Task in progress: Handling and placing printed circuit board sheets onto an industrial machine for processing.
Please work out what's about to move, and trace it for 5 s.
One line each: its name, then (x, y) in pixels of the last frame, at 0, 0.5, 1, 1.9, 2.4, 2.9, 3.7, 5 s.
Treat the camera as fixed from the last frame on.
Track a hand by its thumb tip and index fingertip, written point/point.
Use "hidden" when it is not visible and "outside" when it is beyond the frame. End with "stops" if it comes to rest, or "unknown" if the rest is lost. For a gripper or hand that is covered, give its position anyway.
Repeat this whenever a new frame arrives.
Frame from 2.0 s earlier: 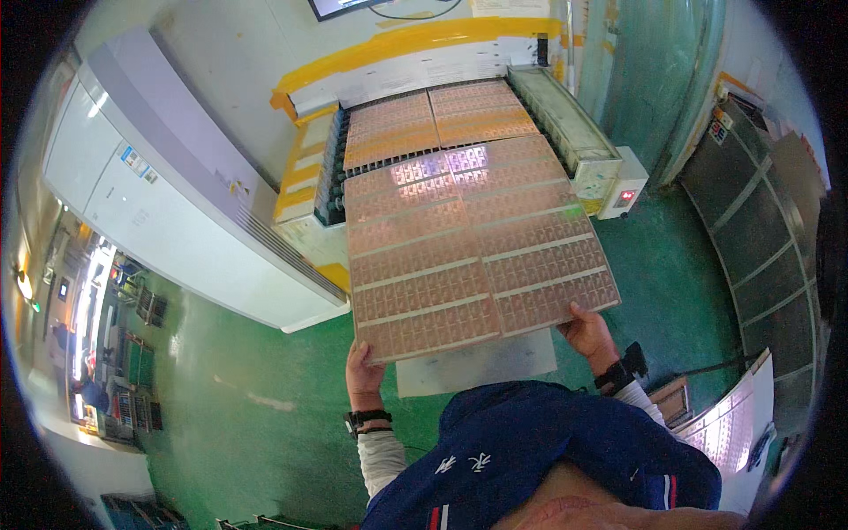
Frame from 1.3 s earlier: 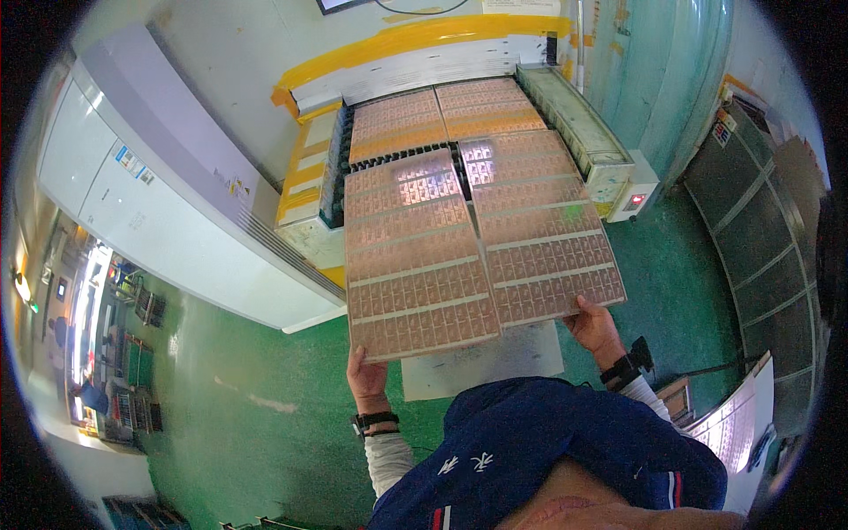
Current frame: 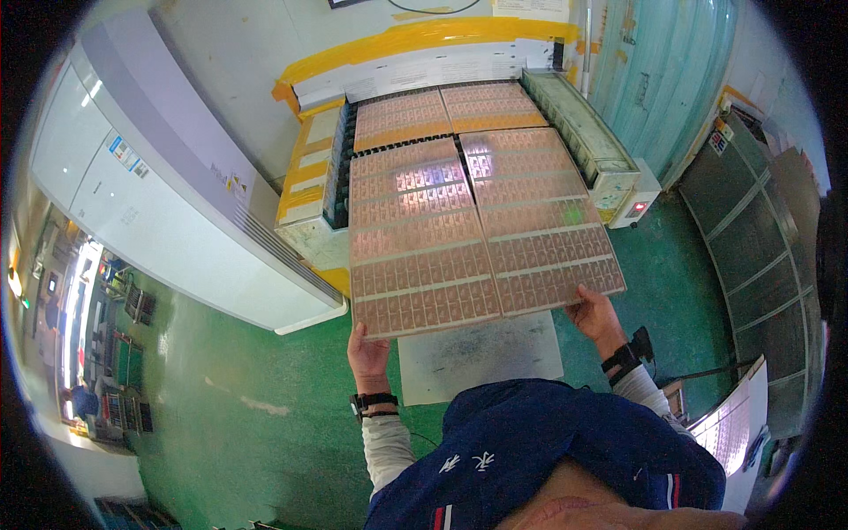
copper circuit board sheet: (416, 225) (415, 218) (411, 212) (411, 197) (411, 191) (409, 185) (409, 179) (503, 139)
copper circuit board sheet: (538, 212) (537, 205) (532, 199) (529, 189) (526, 181) (523, 177) (519, 168) (648, 170)
left hand: (359, 327)/(365, 318) (359, 320)/(368, 305) (355, 313)/(363, 298) (363, 298)/(368, 287) (362, 287)/(367, 276) (360, 282)/(365, 274) (360, 276)/(365, 270) (456, 310)/(464, 299)
right hand: (583, 288)/(576, 283) (584, 280)/(577, 279) (581, 276)/(573, 272) (577, 270)/(569, 268) (575, 258)/(567, 253) (573, 253)/(566, 250) (568, 242)/(562, 240) (597, 296)/(589, 293)

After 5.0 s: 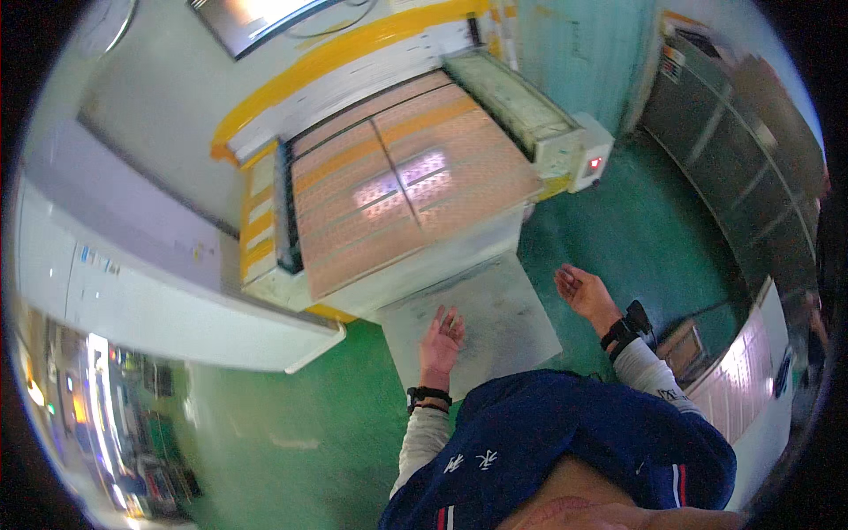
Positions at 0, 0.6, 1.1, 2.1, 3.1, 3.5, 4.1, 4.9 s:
copper circuit board sheet: (733, 382) (733, 382) (733, 382) (751, 373) (726, 368) (740, 368) (716, 358) (722, 340)
copper circuit board sheet: hidden hidden hidden hidden (716, 417) (716, 417) (696, 421) (686, 412)
left hand: (436, 322)/(443, 308) (529, 287)/(540, 283) (639, 314)/(644, 317) (693, 343)/(691, 342) (670, 331)/(668, 326) (665, 336)/(665, 334) (656, 323)/(657, 319) (678, 290)/(681, 290)
right hand: (575, 269)/(567, 268) (674, 326)/(669, 319) (701, 450)/(703, 450) (708, 447)/(706, 444) (682, 449)/(675, 450) (678, 440)/(677, 431) (669, 467)/(668, 461) (668, 458)/(663, 457)

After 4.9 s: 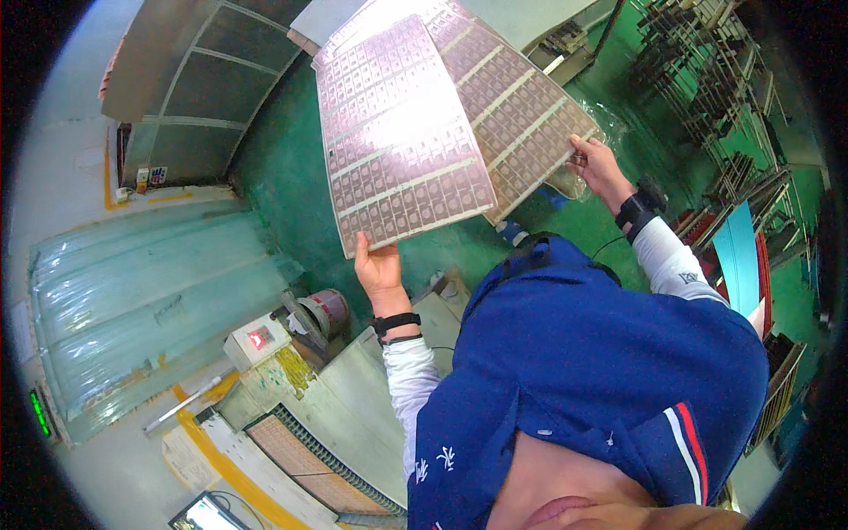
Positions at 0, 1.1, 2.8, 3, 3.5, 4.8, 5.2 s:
copper circuit board sheet: (398, 139) (244, 255) (419, 469) (422, 470) (418, 460) (407, 472) (405, 475)
copper circuit board sheet: (510, 117) (468, 75) (334, 394) (355, 411) (357, 414) (355, 419) (356, 424)
left hand: (360, 236)/(360, 223) (308, 375)/(301, 361) (482, 480)/(473, 477) (485, 478)/(478, 475) (483, 468)/(477, 464) (469, 482)/(465, 480) (467, 485)/(466, 482)
right hand: (574, 137)/(572, 141) (585, 76)/(567, 69) (379, 360)/(374, 357) (384, 377)/(381, 372) (380, 380)/(379, 378) (387, 383)/(384, 380) (387, 388)/(384, 385)

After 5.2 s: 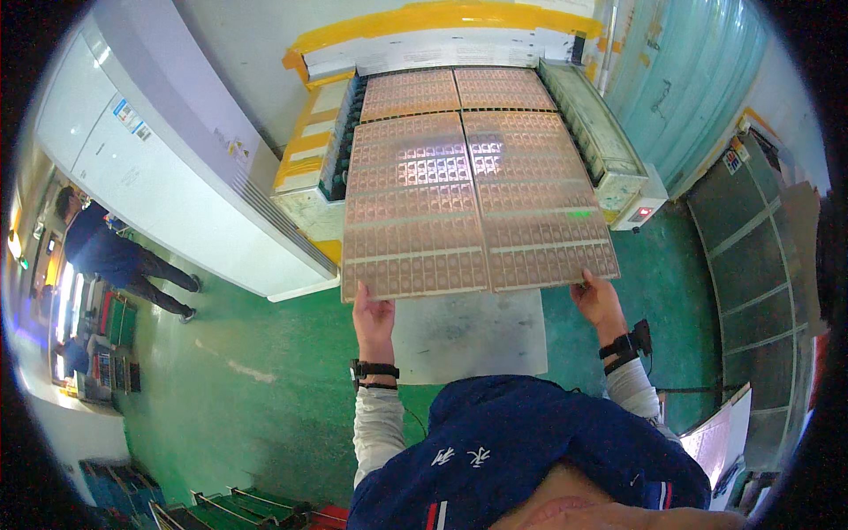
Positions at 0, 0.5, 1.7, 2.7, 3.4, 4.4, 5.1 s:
copper circuit board sheet: (415, 197) (413, 201) (405, 163) (410, 168) (442, 149) (480, 144) (480, 144)
copper circuit board sheet: (537, 192) (537, 193) (527, 166) (526, 166) (572, 130) stops
left hand: (361, 283)/(369, 283) (362, 285)/(368, 278) (376, 246)/(374, 236) (376, 246)/(373, 236) (378, 243)/(381, 232) (476, 312)/(479, 307) (511, 339)/(516, 334)
right hand: (589, 271)/(586, 268) (589, 270)/(586, 268) (566, 246)/(563, 242) (565, 244)/(558, 244) (752, 376)/(721, 389) (742, 493)/(731, 507) unknown

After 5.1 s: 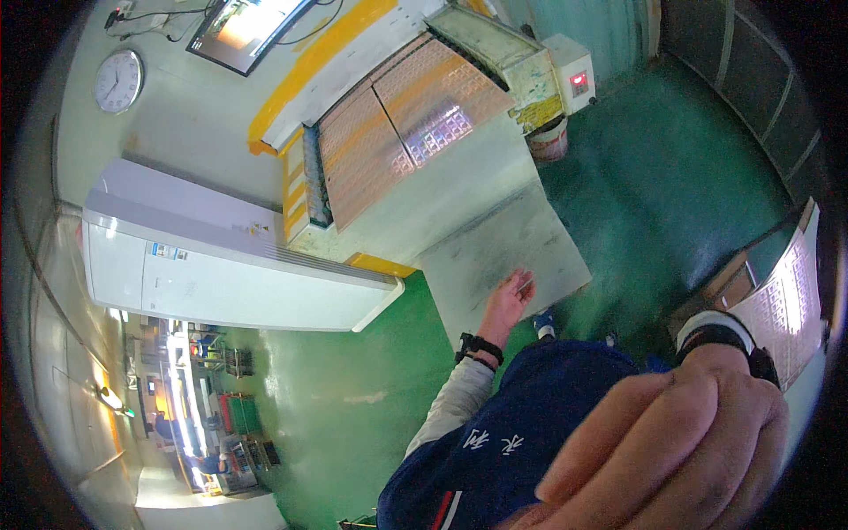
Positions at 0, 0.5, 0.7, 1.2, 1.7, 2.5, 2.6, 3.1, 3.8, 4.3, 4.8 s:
copper circuit board sheet: (782, 305) (782, 305) (782, 305) (782, 305) (782, 305) (782, 305) (782, 305) (782, 305) (782, 305) (778, 333) (769, 309)
left hand: (514, 276)/(522, 269) (554, 274)/(560, 268) (536, 286)/(544, 279) (530, 275)/(538, 269) (551, 252)/(559, 250) (600, 231)/(607, 233) (605, 230)/(611, 232) (630, 236)/(636, 238) (643, 246)/(649, 250) (712, 299)/(712, 302) (726, 248)/(726, 252)

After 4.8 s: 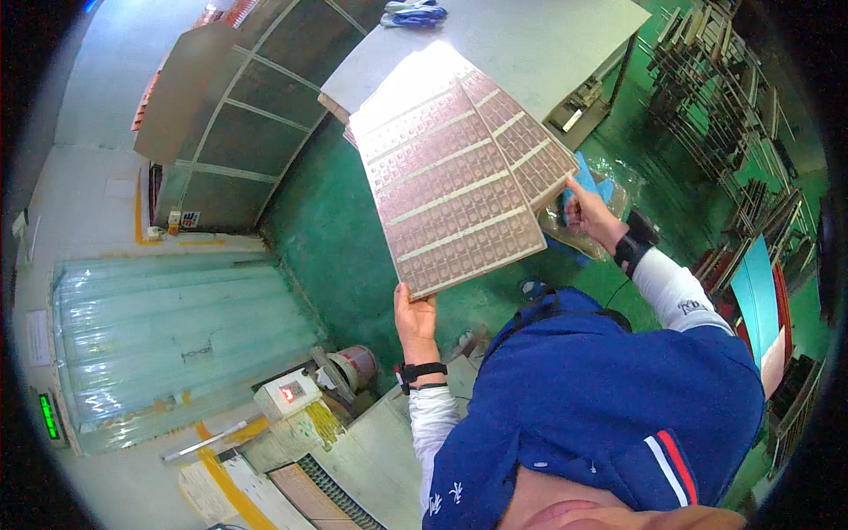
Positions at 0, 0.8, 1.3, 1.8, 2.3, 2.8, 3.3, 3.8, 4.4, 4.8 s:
copper circuit board sheet: (444, 188) (444, 199) (409, 246) (360, 439) (439, 529) outside outside outside outside outside
copper circuit board sheet: (519, 139) (521, 146) (483, 167) (318, 359) (376, 495) (391, 499) (388, 497) (383, 503) (379, 503) (376, 505)
left hand: (403, 285)/(407, 281) (414, 306)/(413, 295) (390, 351)/(385, 336) (451, 489)/(440, 481) (530, 516)/(521, 514) (533, 520)/(524, 518) (520, 529)/(510, 527) outside outside outside
right hand: (570, 179)/(575, 207) (582, 173)/(580, 186) (572, 182)/(559, 179) (426, 308)/(425, 306) (411, 428)/(407, 426) (404, 436)/(404, 436) (411, 435)/(411, 436) (399, 447)/(399, 447) (394, 449)/(397, 447) (388, 450)/(390, 451)

